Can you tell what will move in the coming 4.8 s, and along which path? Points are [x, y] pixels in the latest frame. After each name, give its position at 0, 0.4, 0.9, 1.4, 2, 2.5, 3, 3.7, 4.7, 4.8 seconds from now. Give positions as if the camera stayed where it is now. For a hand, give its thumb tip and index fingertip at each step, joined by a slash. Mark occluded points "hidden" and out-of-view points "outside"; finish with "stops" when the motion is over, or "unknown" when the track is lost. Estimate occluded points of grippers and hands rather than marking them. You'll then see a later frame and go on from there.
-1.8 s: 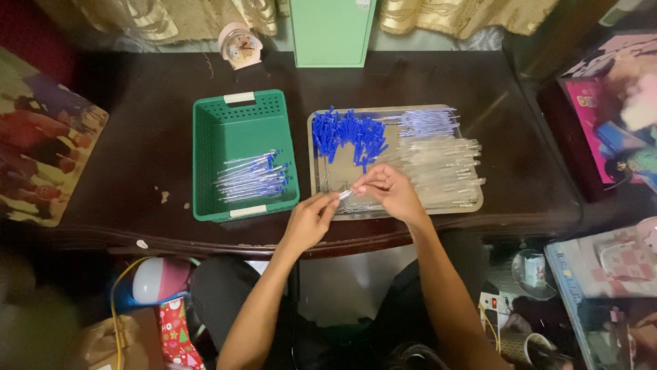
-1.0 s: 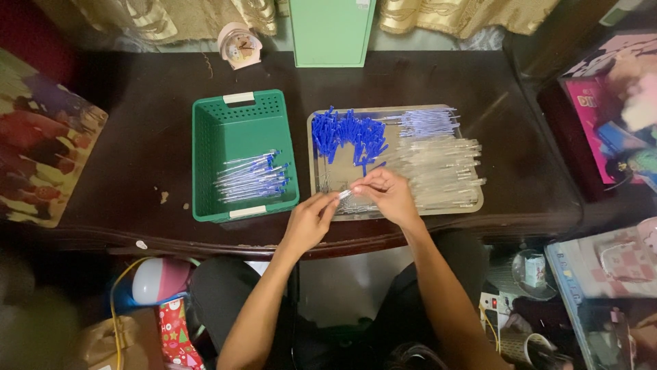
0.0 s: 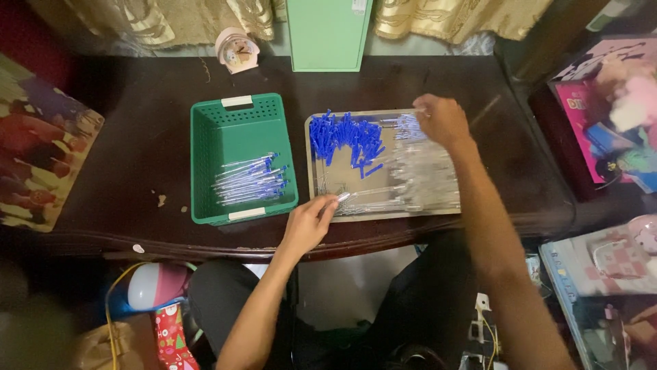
left hand: [335, 204]/[338, 198] [338, 206]/[340, 201] [338, 207]/[341, 202] [335, 205]/[338, 200] [337, 207]/[339, 201] [337, 210]/[342, 206] [339, 213]/[342, 212] [339, 207]/[342, 203] stops
right hand: [417, 114]/[415, 106] [425, 126]/[419, 122] [422, 126]/[423, 122] [419, 128]/[411, 126] [365, 195]/[358, 191] [359, 203]/[350, 200] [361, 207]/[348, 203] [348, 189]/[340, 172] [365, 153]/[360, 150] [361, 155]/[357, 152]

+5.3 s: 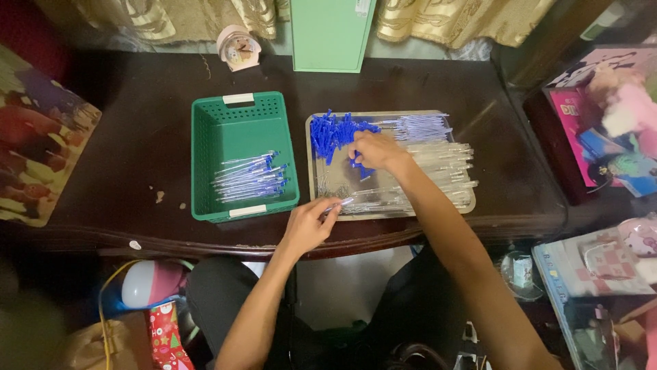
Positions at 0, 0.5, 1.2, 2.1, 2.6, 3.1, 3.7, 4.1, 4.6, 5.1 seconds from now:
blue pen cap: [355, 160] [349, 161] [356, 170] [357, 183] [354, 193] [355, 194] [349, 197] [348, 200] stops
right hand: [357, 163]/[357, 160] [353, 171]/[354, 166] [364, 159]/[358, 154] [369, 179]/[367, 176] [366, 190]/[363, 187] [364, 191]/[363, 187] [359, 195]/[360, 192] [356, 197]/[357, 192] [357, 199]/[358, 194] [354, 203]/[355, 198]

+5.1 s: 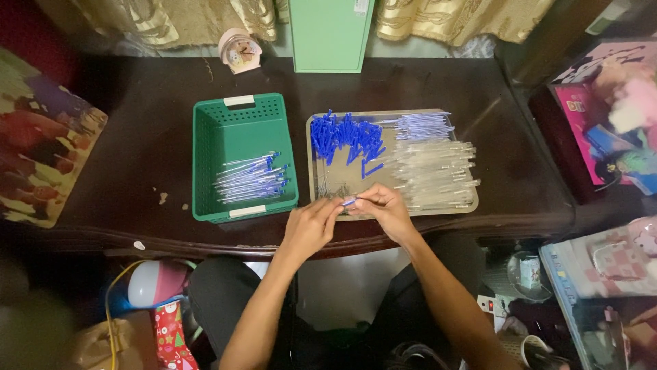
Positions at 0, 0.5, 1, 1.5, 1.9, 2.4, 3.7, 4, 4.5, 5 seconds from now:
clear pen barrel: [344, 203] [290, 181] hidden hidden hidden hidden hidden hidden hidden hidden
blue pen cap: [349, 202] [300, 178] hidden hidden hidden hidden hidden hidden hidden hidden
pile of blue pen caps: [346, 136] [346, 136] [346, 136] [346, 136] [346, 136] [346, 136] [338, 129] [333, 128] [337, 132] [337, 132]
left hand: [340, 208]/[343, 204] [294, 188]/[292, 190] [256, 193]/[259, 190] [257, 200]/[254, 198] [297, 179]/[296, 176] [357, 181]/[356, 174] [343, 154]/[345, 147] [344, 154]/[342, 145] [348, 166]/[346, 162] [371, 183]/[368, 180]
right hand: [356, 202]/[357, 197] [366, 202]/[362, 184] [386, 188]/[378, 177] [397, 182]/[390, 175] [395, 154]/[396, 146] [382, 162]/[378, 152] [357, 135]/[358, 127] [351, 134]/[354, 125] [367, 136]/[365, 129] [378, 129]/[377, 122]

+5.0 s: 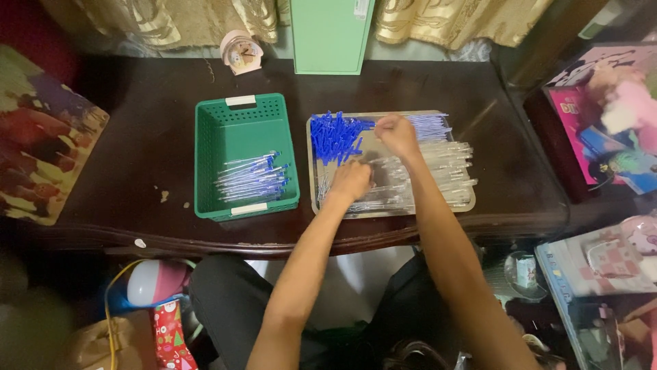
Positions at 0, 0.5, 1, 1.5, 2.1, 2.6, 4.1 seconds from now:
clear pen barrel: hidden hidden [362, 191] [357, 192] [349, 194] [345, 192] [339, 188]
left hand: [370, 186]/[367, 183] [349, 184]/[346, 184] [334, 194]/[335, 191] [356, 194]/[369, 169] [343, 202]/[347, 192] [340, 199]/[343, 195] [335, 195]/[336, 192]
right hand: [376, 133]/[375, 126] [390, 185]/[384, 178] [377, 195]/[377, 190] [362, 187]/[368, 187] [415, 117]/[413, 106] [423, 120]/[421, 117] [349, 195]/[345, 187]

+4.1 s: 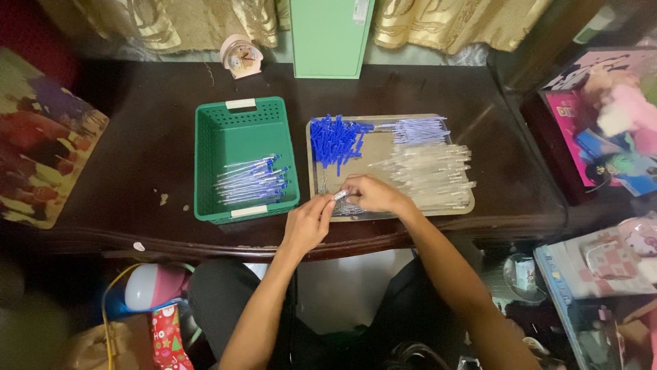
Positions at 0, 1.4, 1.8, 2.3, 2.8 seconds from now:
thin ink refill: hidden [366, 180] [351, 187] [349, 187] [351, 197]
right hand: [348, 203]/[344, 194] [355, 183]/[358, 169] [355, 181]/[355, 174] [353, 187]/[349, 181] [353, 198]/[345, 191]

